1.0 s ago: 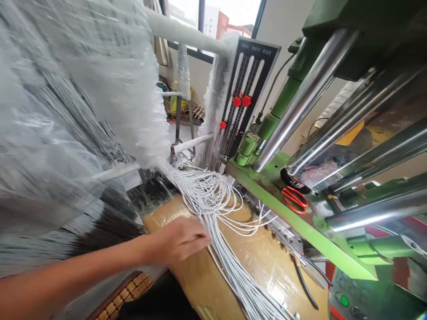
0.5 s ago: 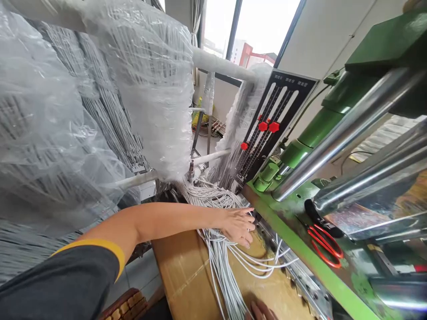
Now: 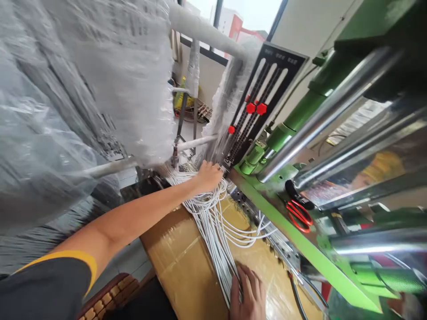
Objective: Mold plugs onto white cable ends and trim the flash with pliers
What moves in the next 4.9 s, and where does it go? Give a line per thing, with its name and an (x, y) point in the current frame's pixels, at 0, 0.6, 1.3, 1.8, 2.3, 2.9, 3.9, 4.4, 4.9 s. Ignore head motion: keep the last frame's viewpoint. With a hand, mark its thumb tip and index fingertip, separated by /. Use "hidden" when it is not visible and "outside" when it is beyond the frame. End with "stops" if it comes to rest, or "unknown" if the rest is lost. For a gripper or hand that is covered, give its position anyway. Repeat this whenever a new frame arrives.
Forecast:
large bundle of white cables: (206, 209) (219, 236) (217, 221) (211, 216) (207, 217) stops
few white cables with bare connectors: hidden hidden (249, 283) (253, 277) outside outside (213, 288) (204, 311) (212, 315)
metal connector holder bar: hidden (310, 283) (310, 283) (310, 283) (310, 283) (310, 283) (299, 274) (270, 289) (273, 294)
left hand: (224, 178)/(221, 177) (230, 281)/(240, 278) (239, 278)/(236, 278) (249, 275)/(243, 280) unknown
right hand: (237, 278)/(237, 268) outside/(266, 309) (267, 315)/(259, 304) (260, 290)/(256, 294) outside outside (311, 292)/(302, 273) outside/(260, 298) unknown

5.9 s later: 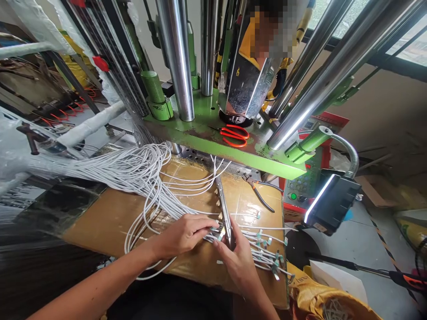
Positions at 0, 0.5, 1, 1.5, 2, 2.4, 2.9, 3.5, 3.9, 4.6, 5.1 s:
left hand: (208, 228)/(219, 228) (206, 227)/(219, 227) (207, 227)/(220, 228) (207, 227)/(220, 227) (204, 212)/(205, 202) (206, 214)/(216, 212) (208, 212)/(215, 214) (207, 212)/(215, 212) (207, 212)/(215, 213) (206, 212)/(215, 213) (209, 210)/(217, 210)

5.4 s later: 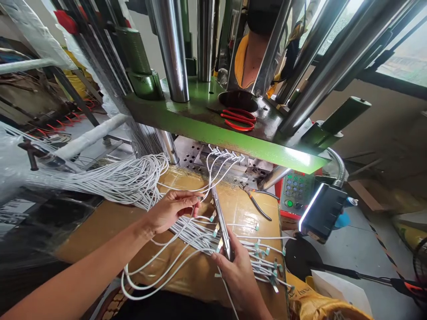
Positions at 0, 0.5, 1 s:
left hand: (199, 200)/(203, 198) (206, 207)/(208, 209) (213, 210)/(218, 209)
right hand: (214, 251)/(220, 224) (213, 251)/(220, 225) (223, 257)/(228, 227)

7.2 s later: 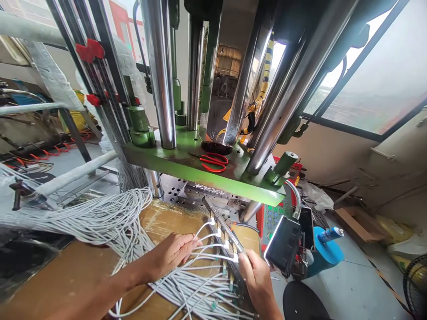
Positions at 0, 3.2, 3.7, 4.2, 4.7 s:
few white cables with bare connectors: (183, 289) (183, 289) (183, 289) (183, 289) (167, 310)
metal connector holder bar: (230, 268) (230, 268) (230, 268) (230, 268) (224, 252)
metal connector holder bar: (224, 229) hidden (227, 237) stops

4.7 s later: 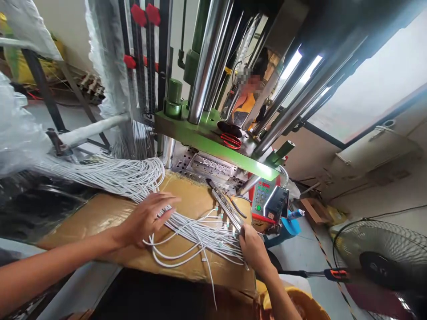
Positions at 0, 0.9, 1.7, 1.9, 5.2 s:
few white cables with bare connectors: (187, 244) (197, 209) (201, 203) stops
metal connector holder bar: (228, 212) (215, 176) hidden hidden hidden
left hand: (175, 207)/(183, 200) (201, 175)/(199, 160) (206, 163)/(202, 161) (205, 163)/(200, 161) unknown
right hand: (243, 236)/(238, 231) (224, 188)/(226, 178) (224, 169)/(227, 164) (227, 170)/(226, 167) unknown

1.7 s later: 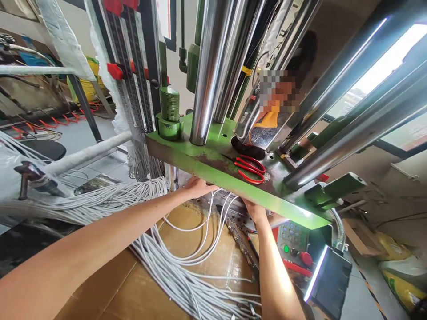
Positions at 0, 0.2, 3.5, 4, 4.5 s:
few white cables with bare connectors: (210, 233) (209, 231) (204, 241) stops

